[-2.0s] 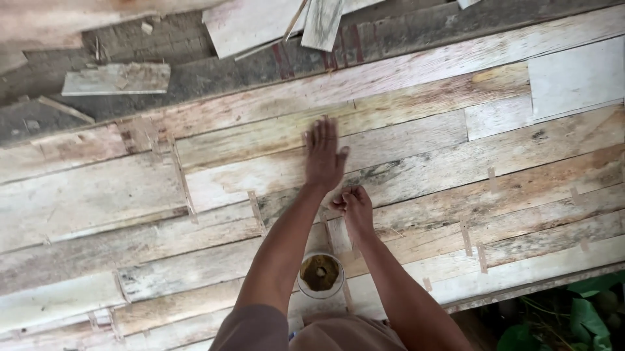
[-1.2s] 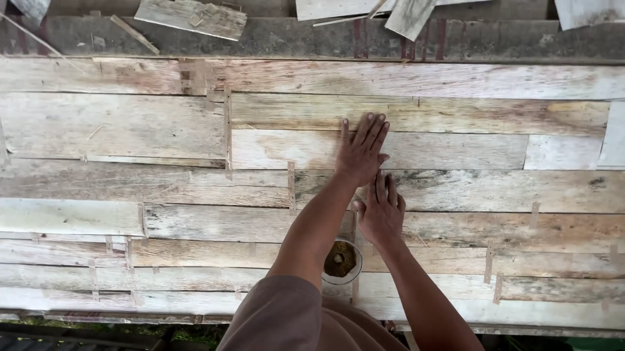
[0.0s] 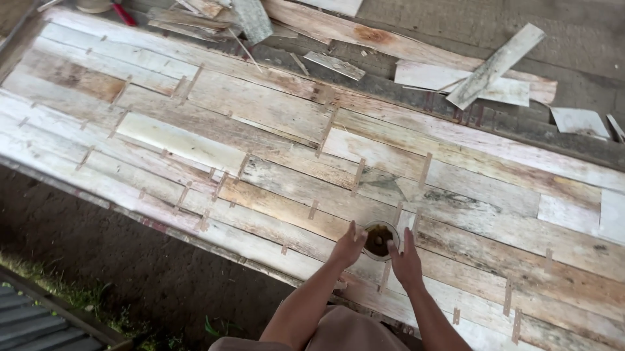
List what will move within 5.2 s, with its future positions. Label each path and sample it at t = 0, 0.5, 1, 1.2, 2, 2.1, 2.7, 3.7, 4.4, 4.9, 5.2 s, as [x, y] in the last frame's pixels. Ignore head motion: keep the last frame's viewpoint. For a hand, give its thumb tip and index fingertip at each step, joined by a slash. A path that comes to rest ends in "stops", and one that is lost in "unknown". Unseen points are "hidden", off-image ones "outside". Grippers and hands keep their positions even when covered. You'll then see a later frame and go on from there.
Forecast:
left hand: [367, 232]/[354, 223] [305, 254]/[297, 242] [195, 252]/[192, 235] [163, 243]/[159, 230] [34, 174]/[31, 163] [33, 164]/[31, 153] [38, 85]/[45, 76] outside [72, 28]/[71, 28] [53, 34]/[67, 37] [27, 6]/[58, 9]
right hand: [390, 237]/[407, 228] [361, 252]/[372, 229] [255, 234]/[266, 215] [218, 223]/[228, 203] [136, 141]/[136, 125] [125, 134]/[125, 118] [65, 85]/[76, 76] [60, 3]/outside [65, 4]/[83, 8] [88, 24]/[90, 19] [88, 33]/[94, 30]

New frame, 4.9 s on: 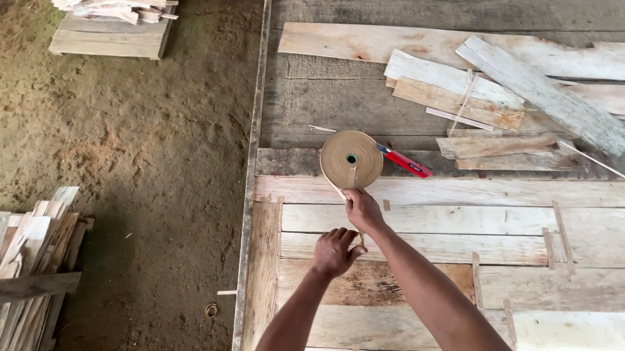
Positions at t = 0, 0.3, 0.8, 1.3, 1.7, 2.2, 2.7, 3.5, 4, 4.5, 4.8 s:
roll of brown paper tape: [351, 160] [355, 159] [371, 174] [366, 180] [371, 209] [435, 286] [594, 335] outside outside outside outside
left hand: [366, 250]/[355, 237] [354, 233]/[355, 207] [373, 218]/[376, 208] [351, 188]/[334, 192] [354, 220]/[340, 219] [409, 300]/[402, 295] [564, 348]/[551, 338] outside outside outside outside
right hand: [348, 201]/[343, 191] [377, 218]/[370, 208] [418, 242]/[412, 235] [426, 243]/[420, 239] [454, 270]/[448, 265] outside outside outside outside outside outside

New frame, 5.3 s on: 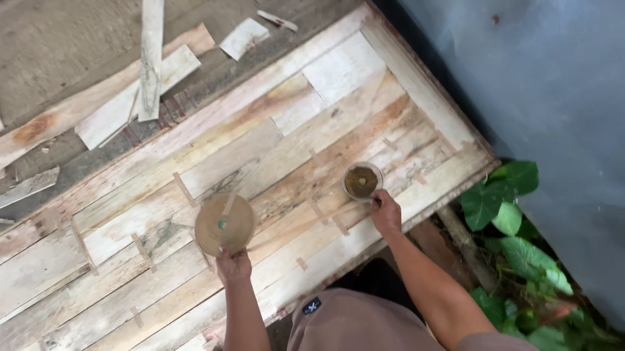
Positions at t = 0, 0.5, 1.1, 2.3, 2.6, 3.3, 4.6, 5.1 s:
roll of brown paper tape: [224, 225] [238, 235] [238, 206] [250, 200] stops
left hand: [219, 247]/[220, 242] [241, 258]/[239, 255] [247, 223]/[246, 220] [355, 157]/[351, 155] [347, 160]/[350, 162] [332, 170]/[335, 175] [385, 198]/[372, 172] [386, 203]/[371, 174]
right hand: [374, 203]/[373, 198] [398, 181]/[391, 175] [385, 119]/[379, 119] [352, 144]/[346, 140] [360, 164]/[349, 154] [382, 196]/[382, 202] [382, 178]/[381, 177] [381, 178]/[386, 177]

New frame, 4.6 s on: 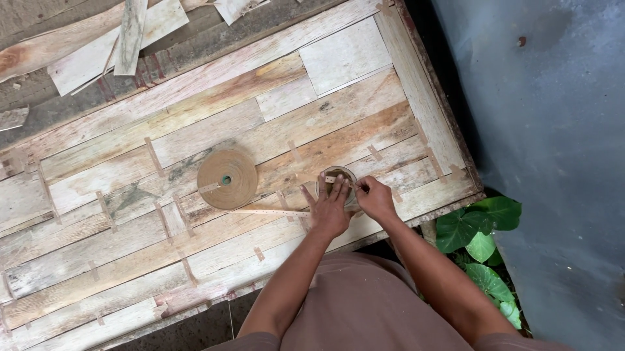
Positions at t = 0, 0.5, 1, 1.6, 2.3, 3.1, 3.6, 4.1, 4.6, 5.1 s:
clear plastic cup with brown sponge: [337, 185] [337, 184] [336, 185] [336, 185] [338, 184] [281, 171] stops
left hand: [353, 211]/[347, 181] [352, 215]/[345, 182] [351, 215]/[345, 182] [350, 207]/[345, 177] [348, 206]/[342, 183] [283, 191]/[286, 169] [284, 189]/[282, 163] [302, 181]/[284, 155] [323, 167]/[314, 166] [352, 149]/[352, 151]
right hand: [356, 189]/[356, 187] [355, 188]/[361, 188] [359, 192]/[365, 188] [353, 182]/[355, 182] [363, 190]/[364, 191] [336, 184]/[339, 185] [354, 187]/[356, 187] [374, 187]/[374, 188] [377, 188]/[379, 190] [385, 192]/[388, 192]

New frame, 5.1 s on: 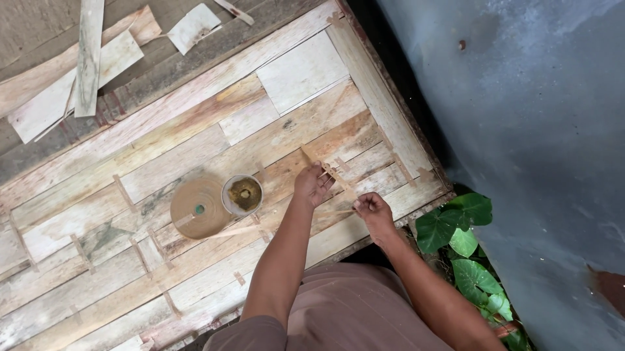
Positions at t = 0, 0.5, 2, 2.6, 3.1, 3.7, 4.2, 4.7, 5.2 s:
left hand: [319, 162]/[320, 164] [240, 180]/[227, 168] [247, 187]/[261, 188] [205, 182]/[211, 187] [216, 196]/[205, 191] [268, 204]/[251, 179] [270, 199]/[241, 178] [278, 140]/[291, 139] [313, 85]/[314, 81]
right hand: [356, 201]/[359, 200] [378, 179]/[383, 179] [329, 148]/[331, 144] [260, 187]/[262, 187] [256, 188]/[263, 187] [262, 184]/[266, 185] [286, 184]/[290, 184] [333, 177]/[338, 177] [387, 162]/[391, 166]

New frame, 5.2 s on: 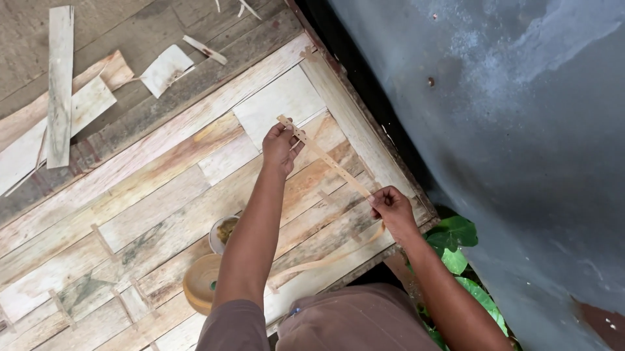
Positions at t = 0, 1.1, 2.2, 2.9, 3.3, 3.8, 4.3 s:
left hand: [291, 125]/[291, 121] [292, 60]/[291, 63] [292, 65]/[290, 64] [304, 64]/[289, 50] [332, 65]/[302, 53] [357, 99]/[332, 79] [368, 123]/[354, 102]
right hand: [370, 197]/[374, 200] [351, 153]/[353, 156] [350, 144]/[352, 149] [350, 139]/[352, 144] [351, 144]/[355, 149] [353, 147]/[356, 153] [358, 151]/[360, 153]

